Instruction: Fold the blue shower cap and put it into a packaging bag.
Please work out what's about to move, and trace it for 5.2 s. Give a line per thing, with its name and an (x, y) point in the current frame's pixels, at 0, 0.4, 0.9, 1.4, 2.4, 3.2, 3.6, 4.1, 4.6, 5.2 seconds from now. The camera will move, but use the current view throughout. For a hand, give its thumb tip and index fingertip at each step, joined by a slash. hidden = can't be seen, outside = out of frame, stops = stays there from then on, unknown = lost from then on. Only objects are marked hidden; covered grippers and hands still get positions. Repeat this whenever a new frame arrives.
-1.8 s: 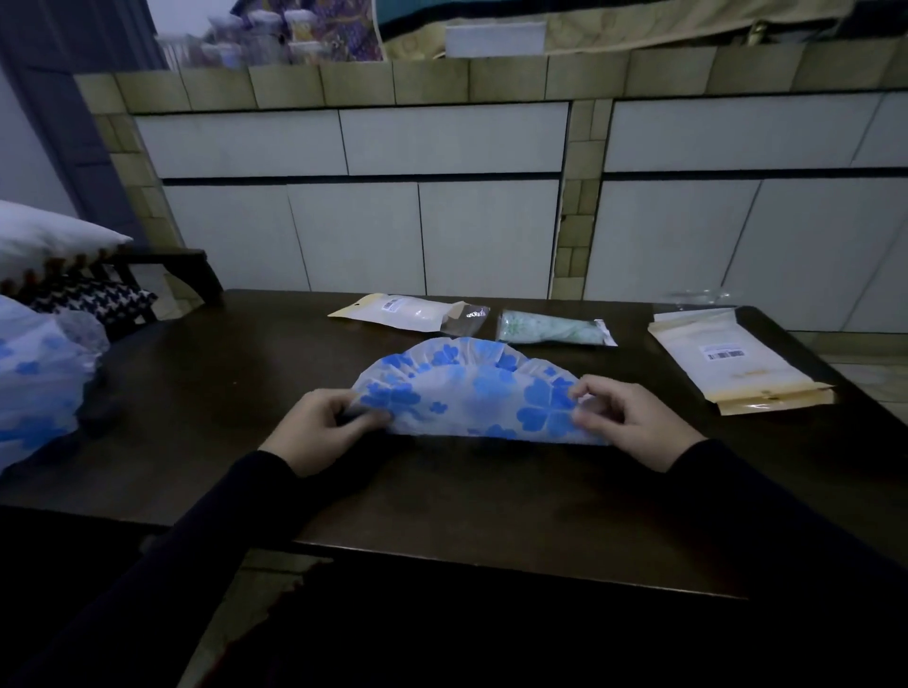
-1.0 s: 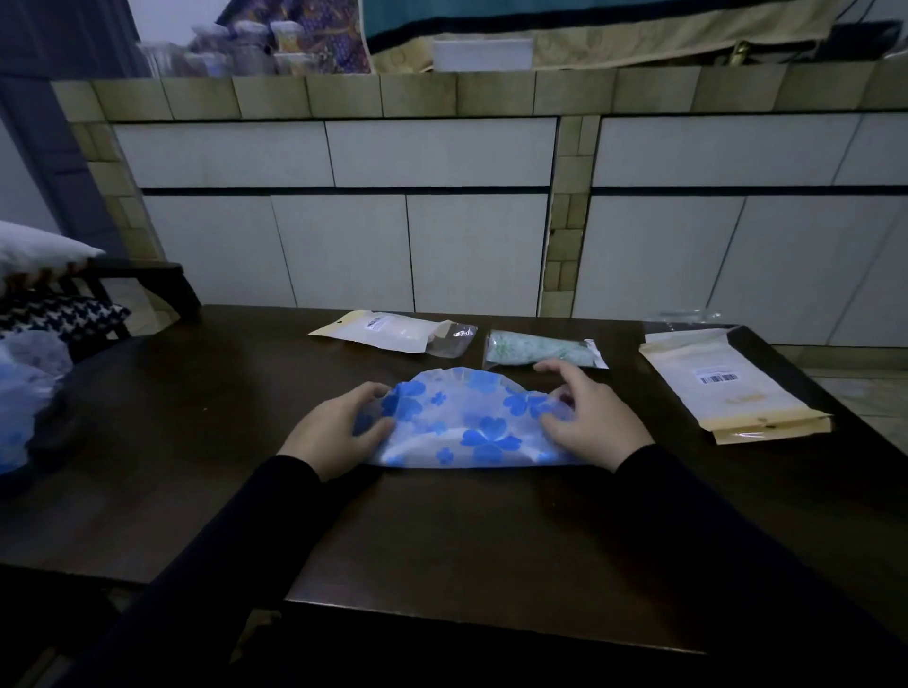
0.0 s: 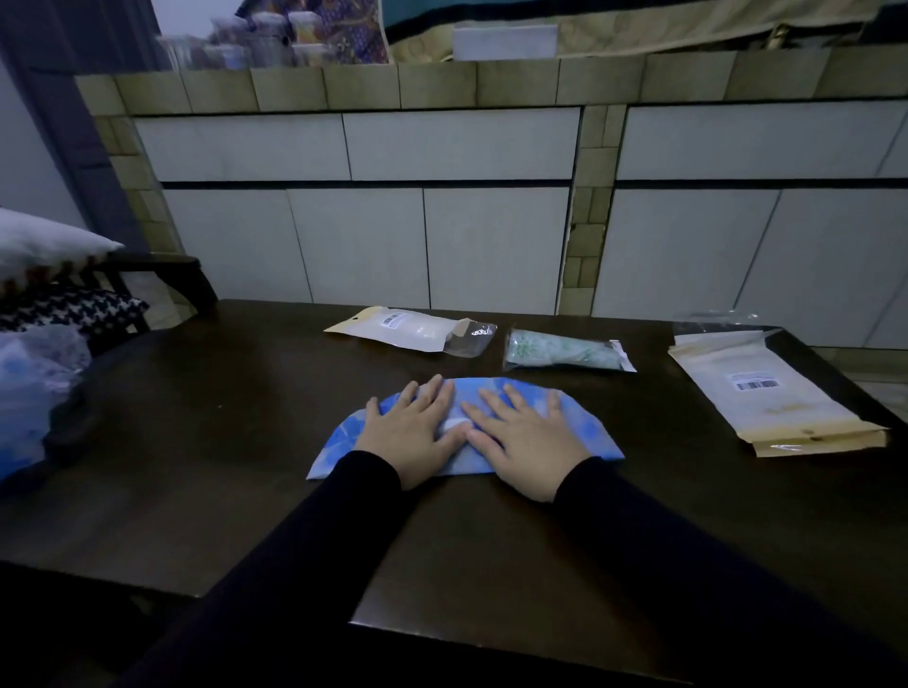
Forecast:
blue floral shower cap: (464, 423) (462, 430) (484, 438) (520, 470) (526, 481) (521, 462) (521, 457) (527, 462) (529, 447) (525, 436)
left hand: (467, 422)/(452, 378) (445, 430)/(426, 388) (481, 432)/(471, 381) (482, 463)/(506, 435) (487, 607)/(500, 548) (489, 515)/(455, 524) (477, 501)/(471, 494) (489, 558)/(485, 509) (492, 482)/(482, 490) (482, 463)/(494, 458)
right hand: (468, 427)/(463, 393) (496, 425)/(492, 395) (531, 428)/(515, 400) (583, 473)/(559, 479) (549, 575)/(546, 556) (541, 534)/(550, 535) (531, 510)/(566, 528) (550, 574)/(543, 541) (549, 515)/(563, 509) (543, 460)/(564, 480)

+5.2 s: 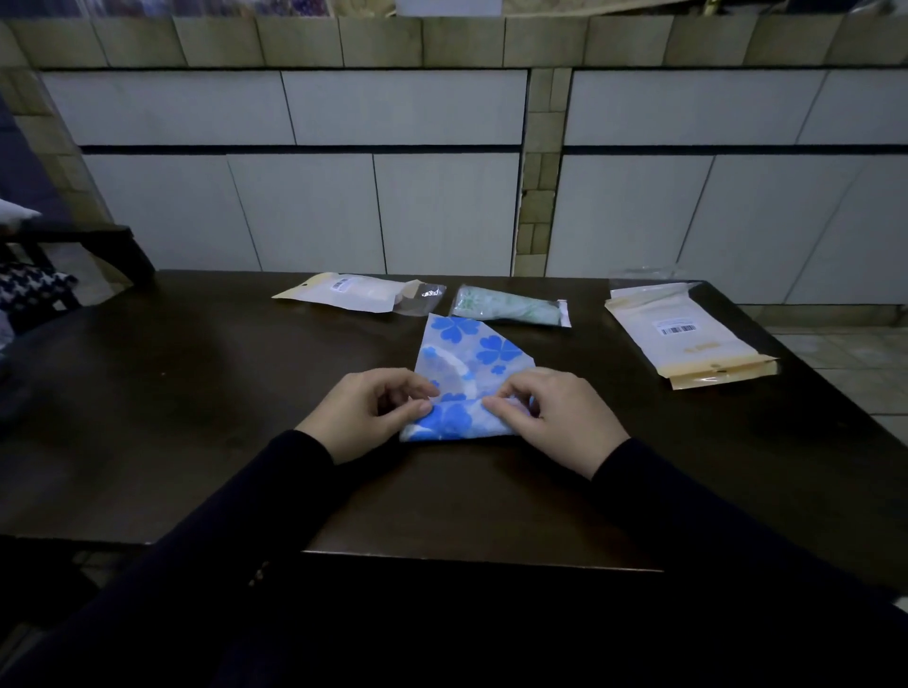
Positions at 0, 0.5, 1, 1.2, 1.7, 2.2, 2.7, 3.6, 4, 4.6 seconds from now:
blue floral shower cap: (467, 380) (468, 376) (465, 379) (466, 379) (462, 374) (460, 368) (454, 371) (461, 372) (462, 369) (452, 369)
left hand: (428, 408)/(439, 402) (439, 403)/(440, 403) (432, 437)/(438, 408) (437, 435)/(425, 430) (430, 389)/(434, 395) (425, 410)/(451, 397) (435, 420)/(439, 388) (429, 375)/(432, 381) (422, 380)/(449, 372) (431, 395)/(438, 368)
right hand: (484, 400)/(503, 417) (473, 428)/(477, 430) (497, 430)/(487, 405) (498, 427)/(492, 412) (496, 391)/(503, 392) (495, 385)/(498, 375) (489, 410)/(479, 380) (482, 363)/(495, 370) (486, 367)/(486, 346) (480, 391)/(475, 368)

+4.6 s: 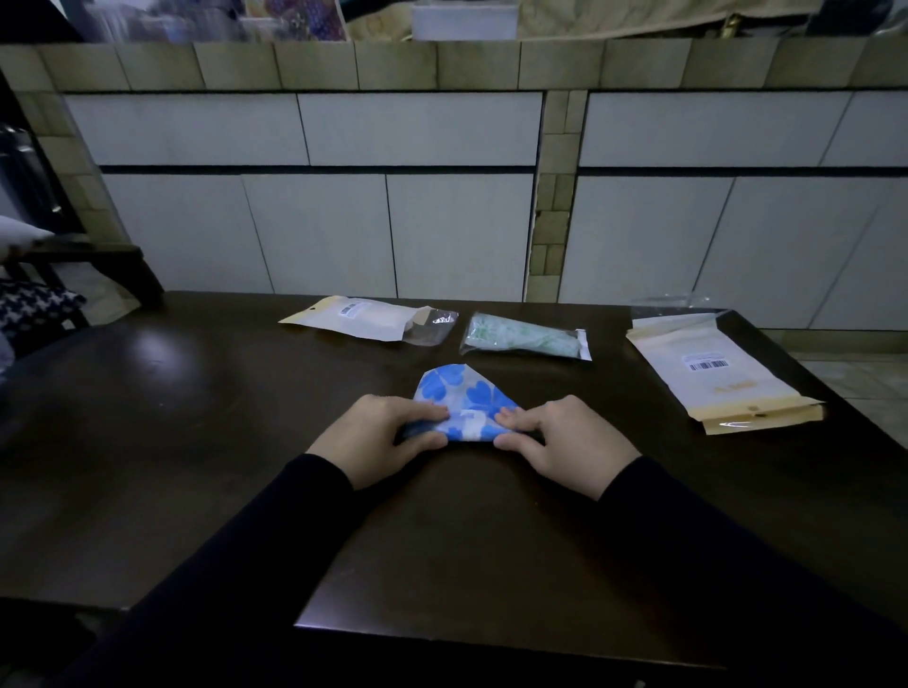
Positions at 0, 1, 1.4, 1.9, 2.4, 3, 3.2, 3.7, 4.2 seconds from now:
blue floral shower cap: (464, 407) (474, 410) (473, 408) (481, 396) (488, 406) (512, 382) (520, 377) (502, 351) (445, 334)
white packaging bag with yellow header: (714, 370) (714, 370) (714, 370) (714, 370) (714, 370) (732, 371) (722, 370) (721, 362) (568, 417)
left hand: (441, 436)/(449, 406) (465, 412)/(459, 405) (451, 410)/(459, 395) (454, 382)/(458, 372) (476, 416)/(475, 377) (490, 401)/(476, 400) (496, 403)/(489, 396) (479, 385)/(481, 356) (429, 366)/(427, 344)
right hand: (494, 433)/(489, 406) (499, 422)/(476, 385) (494, 421)/(491, 395) (517, 389)/(499, 368) (510, 419)/(507, 382) (632, 363)/(645, 344) (647, 378)/(675, 383) (665, 361)/(668, 364) (559, 440)/(559, 437)

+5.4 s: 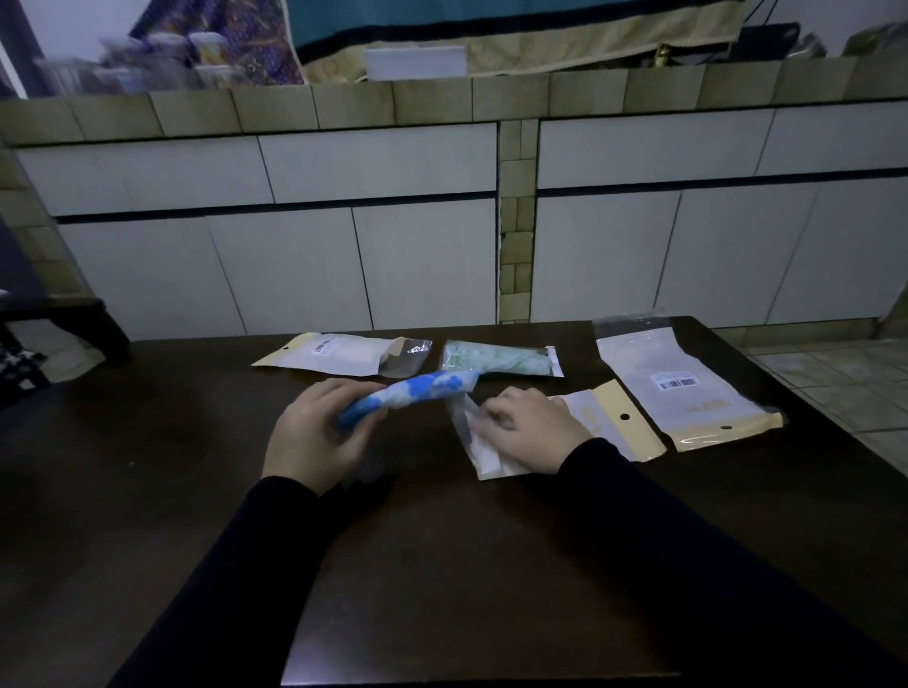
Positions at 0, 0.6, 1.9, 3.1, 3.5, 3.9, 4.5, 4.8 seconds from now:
blue floral shower cap: (407, 394) (406, 428) (411, 441) (417, 438) (421, 432) (417, 435) (427, 441) hidden
white packaging bag with yellow header: (562, 428) (561, 430) (536, 430) stops
left hand: (378, 419)/(381, 387) (371, 455)/(385, 426) (383, 469)/(392, 422) (412, 448)/(410, 412) (404, 450)/(411, 435) (410, 429)/(400, 426) (429, 420)/(431, 427) (431, 390)/(438, 414)
right hand: (469, 417)/(472, 420) (474, 427)/(484, 432) (468, 446)/(461, 414) (463, 450)/(462, 415) (466, 451)/(464, 413) (461, 452)/(462, 410) (472, 449)/(467, 407) (471, 447)/(466, 409)

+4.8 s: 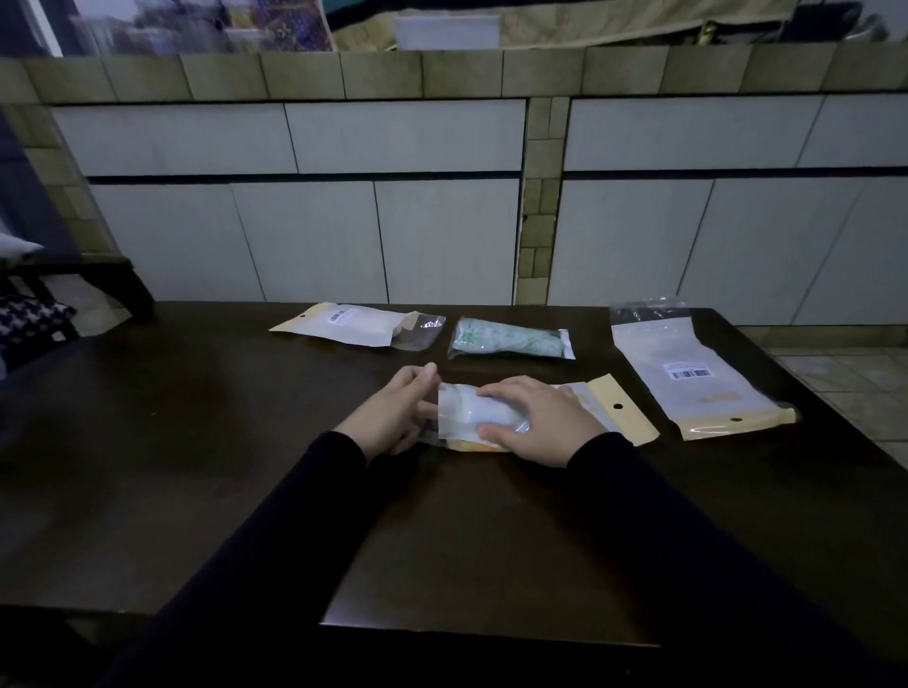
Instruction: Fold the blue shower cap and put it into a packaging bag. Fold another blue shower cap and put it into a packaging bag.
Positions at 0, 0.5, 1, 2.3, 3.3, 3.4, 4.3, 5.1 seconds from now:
blue floral shower cap: hidden outside outside outside (114, 357) (114, 355) (240, 359) (238, 354)
white packaging bag with yellow header: (542, 414) (487, 399) (479, 385) (396, 366) stops
pale lavender patterned shower cap: hidden outside outside hidden outside outside (0, 386) outside
left hand: (441, 362)/(446, 386) (315, 409)/(287, 376) (304, 415)/(281, 394) outside outside outside (108, 431)/(68, 404) (131, 369)/(146, 362)
right hand: (476, 421)/(474, 384) (432, 394)/(443, 362) (383, 371)/(398, 338) outside (206, 335)/(204, 339) (206, 332)/(203, 337) (319, 337)/(311, 348) (353, 358)/(348, 339)

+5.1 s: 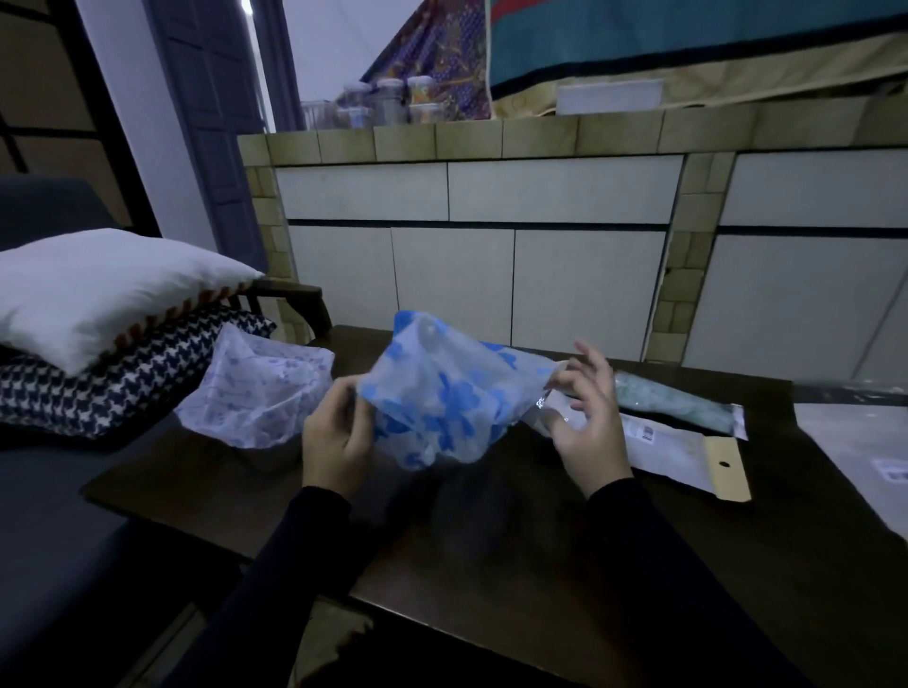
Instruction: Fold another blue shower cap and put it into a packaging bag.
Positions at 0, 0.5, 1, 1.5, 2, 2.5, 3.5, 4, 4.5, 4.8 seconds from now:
blue floral shower cap: (451, 390) (513, 413) (512, 455) (520, 481) (527, 487) (535, 508) (553, 483) (572, 513) (580, 554) (578, 550)
white packaging bag with yellow header: (645, 444) (645, 444) (645, 444) (638, 436) (654, 422) (728, 433) stops
left hand: (372, 391)/(380, 386) (450, 357)/(461, 368) (461, 364)/(438, 367) (568, 466)/(536, 434) (571, 465)/(548, 432) (471, 450)/(473, 455) (461, 393)/(460, 410) (498, 385)/(497, 409) (496, 451)/(467, 441) (510, 430)/(527, 413)
right hand: (537, 405)/(539, 388) (581, 385)/(574, 381) (587, 430)/(601, 450) (604, 432)/(598, 420) (630, 422)/(621, 399) (589, 491)/(564, 419) (652, 415)/(645, 432) (636, 416)/(632, 425) (666, 466)/(667, 427) (600, 443)/(598, 440)

